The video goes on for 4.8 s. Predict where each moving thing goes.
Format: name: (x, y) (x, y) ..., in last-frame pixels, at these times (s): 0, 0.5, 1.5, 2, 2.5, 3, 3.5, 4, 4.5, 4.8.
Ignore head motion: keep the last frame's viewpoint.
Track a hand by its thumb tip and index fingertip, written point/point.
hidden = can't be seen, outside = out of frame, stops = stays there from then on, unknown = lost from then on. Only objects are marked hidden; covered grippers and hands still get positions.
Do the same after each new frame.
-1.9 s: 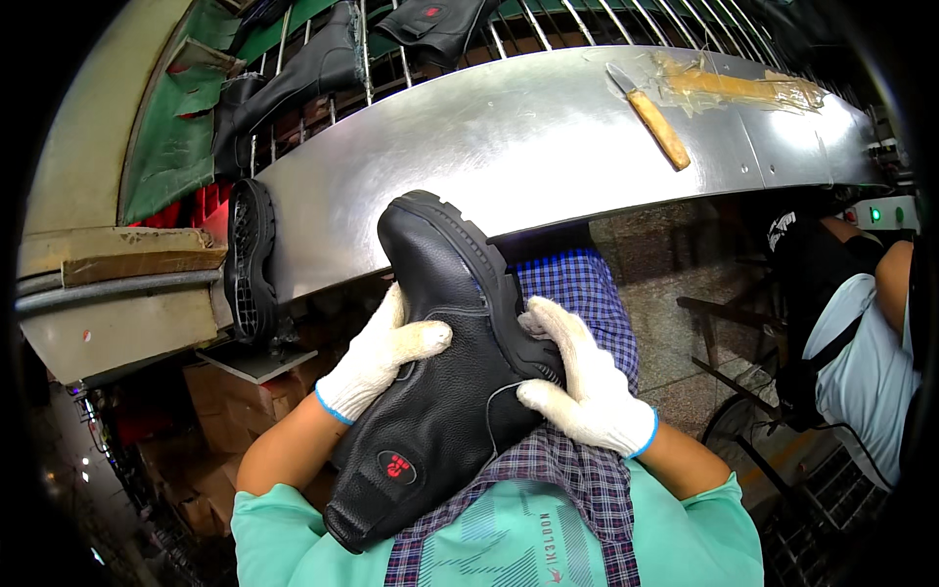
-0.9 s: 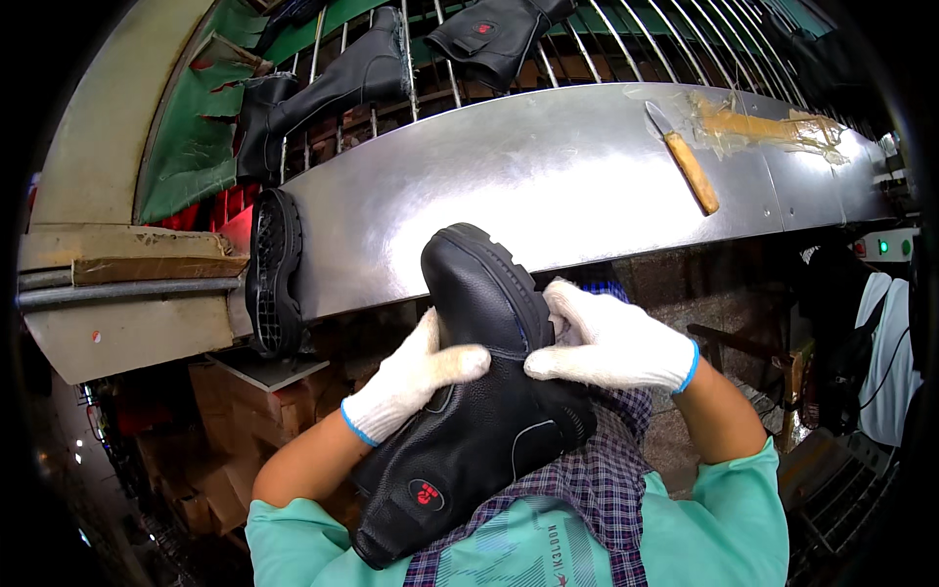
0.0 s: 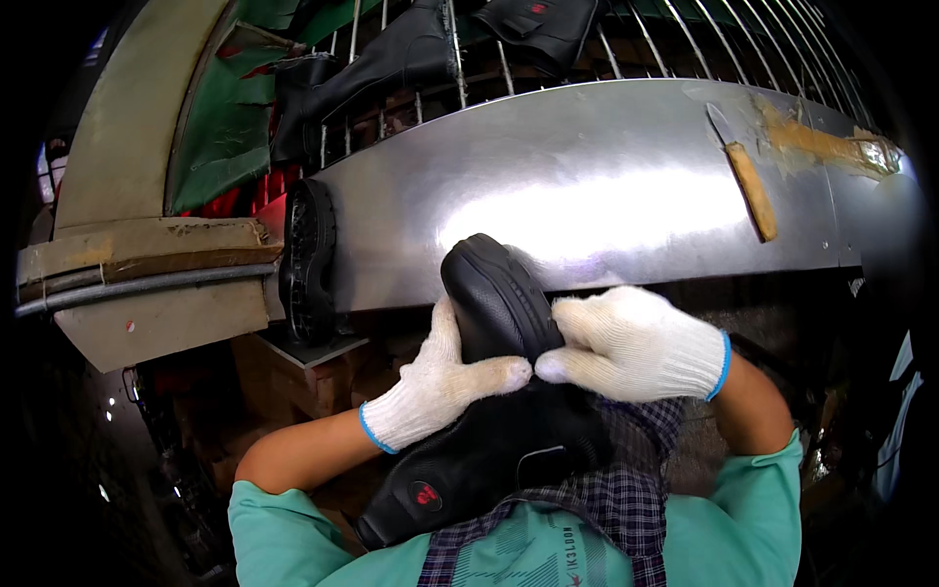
black leather boot with treaded sole: (496, 411) (497, 411) (483, 409) (469, 412) (405, 247) (517, 244) (594, 360) (425, 247) (465, 266) (454, 329)
left hand: (524, 367)/(503, 275) (506, 362)/(517, 294) (498, 358)/(504, 283) (451, 351)/(493, 288) (428, 411)/(382, 326) (500, 273)/(541, 244) (535, 370)/(537, 363) (424, 246)/(447, 227) (446, 222)/(477, 194) (426, 317)/(431, 268)
right hand: (548, 365)/(575, 347) (547, 386)/(585, 348) (457, 259)/(474, 205) (553, 433)/(553, 338) (599, 313)/(502, 309) (712, 259)/(716, 157) (717, 281)/(707, 241) (628, 314)/(655, 119) (591, 391)/(616, 193) (647, 342)/(690, 225)

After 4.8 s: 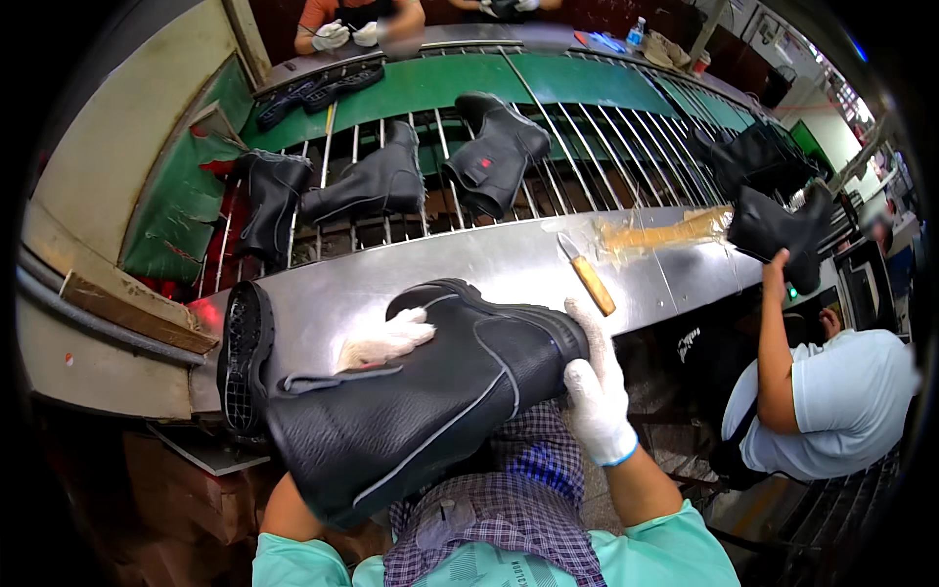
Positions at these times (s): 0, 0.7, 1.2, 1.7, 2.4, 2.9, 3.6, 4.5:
black leather boot with treaded sole: (433, 389) (464, 425) (441, 447) (529, 227) (581, 133) (581, 133) (581, 133) hidden
black leather boot upper with red logo: (496, 156) (496, 156) (496, 156) (496, 156) (496, 131) (520, 299) (486, 446) (497, 459)
black rubber sole: (245, 361) (245, 361) (245, 361) (245, 361) (245, 361) (245, 361) (245, 361) (253, 396)
left hand: (415, 380)/(417, 346) (447, 425)/(422, 398) (421, 468)/(416, 444) (355, 372)/(330, 333) (346, 352)/(330, 340) (395, 316)/(404, 308) (441, 358)/(420, 311) (219, 338)/(222, 321)
right hand: (561, 370)/(572, 306) (576, 357)/(552, 335) (509, 396)/(480, 383) (626, 224)/(591, 213) (508, 180)/(514, 164) (595, 254)/(573, 228) (642, 282)/(605, 274) (532, 375)/(465, 396)

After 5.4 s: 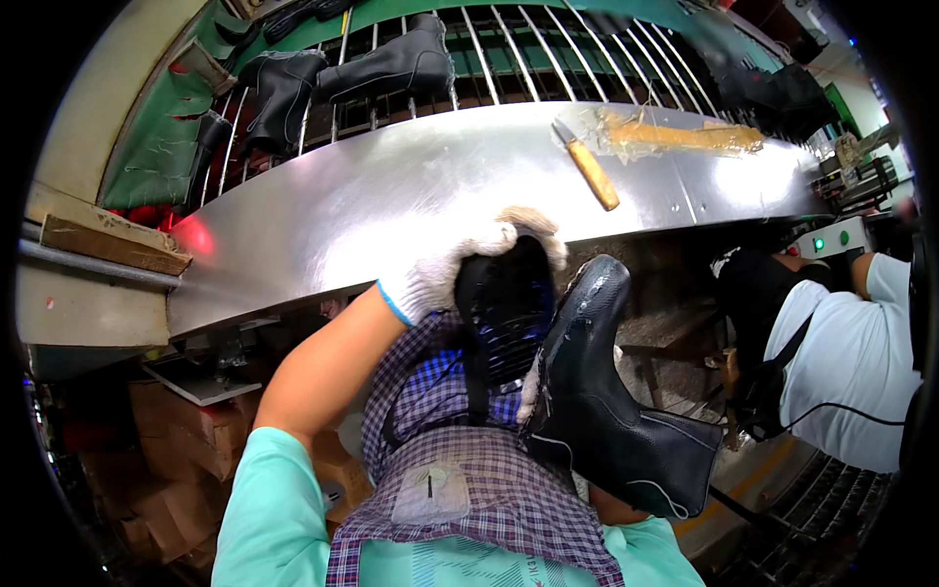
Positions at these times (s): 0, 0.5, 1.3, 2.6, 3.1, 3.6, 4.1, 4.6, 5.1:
black leather boot upper with red logo: (602, 404) (610, 376) (565, 424) (554, 430) (553, 429) (564, 437) (635, 403) (567, 418) (563, 440)
black rubber sole: (506, 311) (475, 328) (488, 310) (495, 333) (497, 335) (498, 333) (480, 321) (466, 320) (477, 338)
left hand: (507, 235)/(560, 232) (468, 241)/(514, 254) (492, 240)/(545, 233) (549, 259)/(588, 262) (556, 261)/(588, 267) (533, 253)/(559, 275) (467, 247)/(522, 245) (482, 239)/(531, 245) (504, 242)/(555, 246)
right hand: (605, 339)/(535, 360) (592, 318)/(537, 337) (583, 371)/(532, 367) (561, 394)/(532, 390) (562, 400)/(532, 394) (567, 400)/(535, 394) (651, 355)/(592, 342) (584, 362)/(536, 360) (592, 400)/(545, 396)

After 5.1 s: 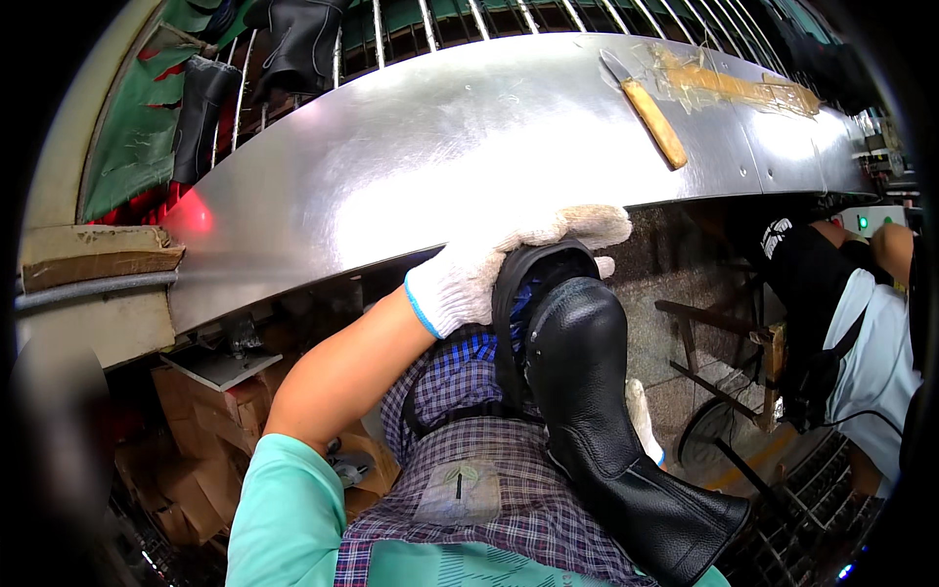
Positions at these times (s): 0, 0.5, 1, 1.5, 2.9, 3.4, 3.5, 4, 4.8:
black leather boot upper with red logo: (605, 433) (602, 435) (606, 437) (649, 430) (652, 420) (434, 408) (427, 408) (418, 388) (398, 405)
black rubber sole: (515, 323) (520, 330) (521, 355) (604, 339) (594, 344) (513, 309) (510, 313) (479, 276) (437, 241)
left hand: (555, 214)/(613, 213) (588, 241)/(630, 232) (606, 253)/(646, 241) (624, 392)/(623, 268) (612, 443)/(574, 290) (426, 309)/(426, 189) (414, 304)/(419, 197) (428, 307)/(432, 207) (428, 313)/(422, 192)
right hand: (636, 382)/(586, 374) (619, 377)/(581, 372) (624, 377)/(588, 367) (635, 355)/(599, 349) (664, 321)/(596, 313) (497, 426)/(529, 350) (537, 440)/(549, 359) (505, 283)/(475, 236) (447, 256)/(417, 191)

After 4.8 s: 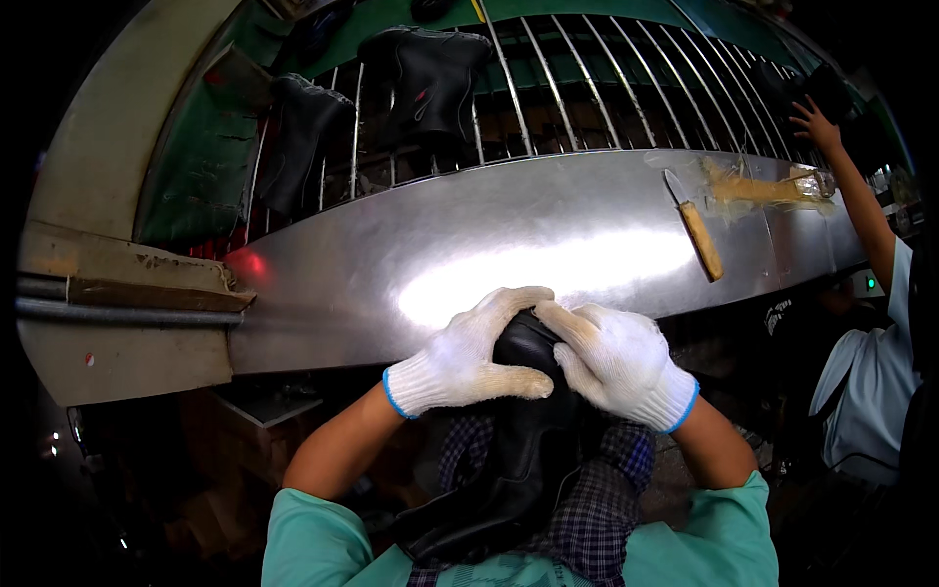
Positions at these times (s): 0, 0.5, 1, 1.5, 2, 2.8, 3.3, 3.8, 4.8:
black leather boot upper with red logo: (516, 462) (509, 466) (507, 465) (502, 465) (492, 462) (479, 452) (464, 474) (495, 516) (487, 450)
black rubber sole: (555, 340) (561, 386) (574, 390) (557, 392) (546, 382) (553, 420) (534, 377) (565, 373) (566, 445)
left hand: (547, 395)/(536, 295) (542, 395)/(540, 299) (540, 359)/(539, 312) (518, 348)/(531, 325) (515, 344)/(526, 321) (476, 309)/(494, 292) (492, 438)/(500, 340) (542, 483)/(507, 347) (495, 475)/(482, 392)
right hand: (562, 353)/(546, 302) (565, 369)/(540, 318) (566, 437)/(571, 347) (555, 437)/(570, 362) (565, 452)/(552, 401) (502, 327)/(503, 310) (510, 433)/(508, 334) (519, 476)/(543, 344) (548, 423)/(546, 388)

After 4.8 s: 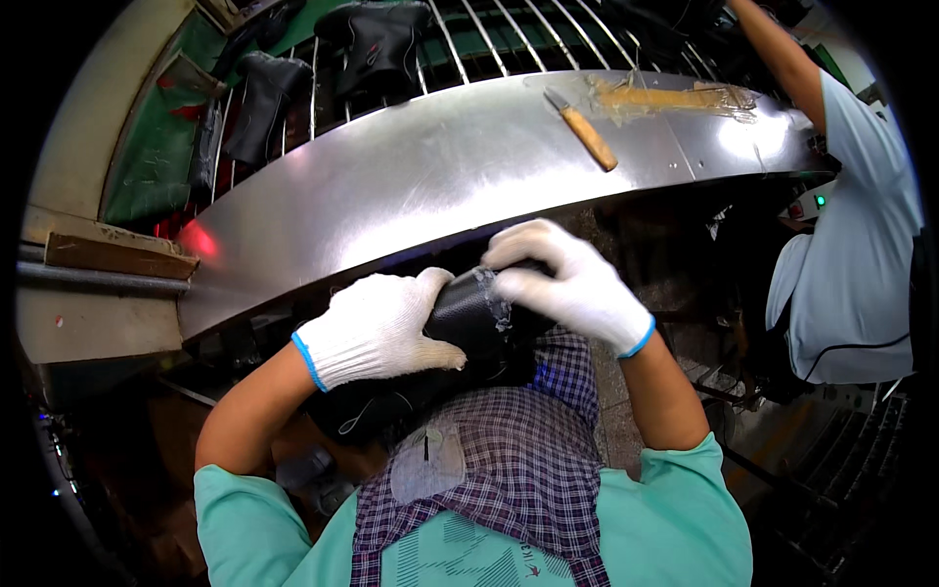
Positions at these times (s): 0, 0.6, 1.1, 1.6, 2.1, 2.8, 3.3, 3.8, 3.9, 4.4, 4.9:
black leather boot upper with red logo: (448, 338) (428, 308) (417, 268) (404, 270) (413, 262) (409, 255) (453, 294) (426, 298) (400, 240) (339, 150) (456, 94)
black rubber sole: (528, 316) (523, 381) (511, 370) (489, 381) (485, 344) (478, 320) (542, 378) (539, 268) (575, 189) (458, 68) (503, 40)
left hand: (460, 366)/(437, 287) (421, 316)/(462, 277) (511, 397)/(476, 342) (482, 402)/(453, 367) (481, 370)/(448, 330) (482, 359)/(438, 291) (440, 322)/(464, 266) (438, 348)/(385, 276) (419, 308)/(333, 238) (377, 205)/(338, 106) (471, 142)/(410, 59)
right hand: (504, 287)/(496, 260) (551, 418)/(517, 349) (536, 386)/(512, 332) (505, 403)/(488, 337) (507, 384)/(485, 305) (500, 365)/(456, 253) (558, 415)/(536, 342) (520, 378)/(529, 182) (599, 380)/(547, 83) (545, 34)/(462, 14) (548, 40)/(484, 28)

